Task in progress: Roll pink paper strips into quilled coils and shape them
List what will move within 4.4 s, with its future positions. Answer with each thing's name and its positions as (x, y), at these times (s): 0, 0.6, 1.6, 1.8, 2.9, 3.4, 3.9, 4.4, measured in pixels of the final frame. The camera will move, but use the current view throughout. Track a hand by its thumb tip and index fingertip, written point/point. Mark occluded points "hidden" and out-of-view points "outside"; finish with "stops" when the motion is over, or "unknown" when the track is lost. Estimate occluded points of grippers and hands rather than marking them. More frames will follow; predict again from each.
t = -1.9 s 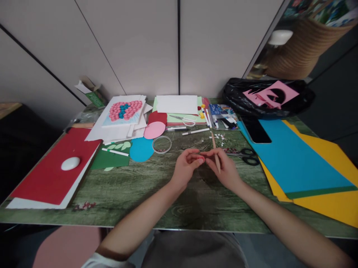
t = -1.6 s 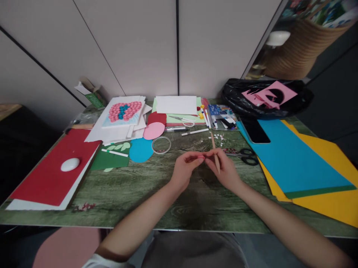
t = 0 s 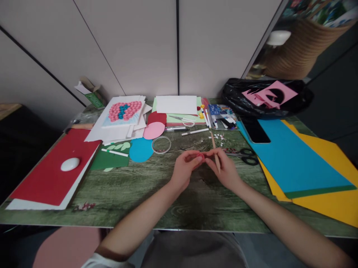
pink paper coil: (201, 156) (204, 158) (204, 157) (204, 158) (203, 157) (202, 158) (203, 156) (196, 151)
wooden rolling stick: (215, 152) (215, 152) (216, 151) (216, 151) (215, 152) (213, 152) (215, 151) (224, 144)
left hand: (203, 157)/(200, 154) (205, 161)/(202, 154) (206, 160)/(203, 156) (206, 161)/(204, 156) (207, 164)/(201, 154) (206, 161)/(200, 155) (206, 161)/(202, 156) (197, 151)/(189, 146)
right hand: (207, 160)/(209, 157) (206, 161)/(209, 157) (208, 156)/(209, 153) (207, 157)/(209, 154) (205, 160)/(207, 157) (205, 161)/(208, 158) (206, 160)/(209, 156) (218, 148)/(218, 148)

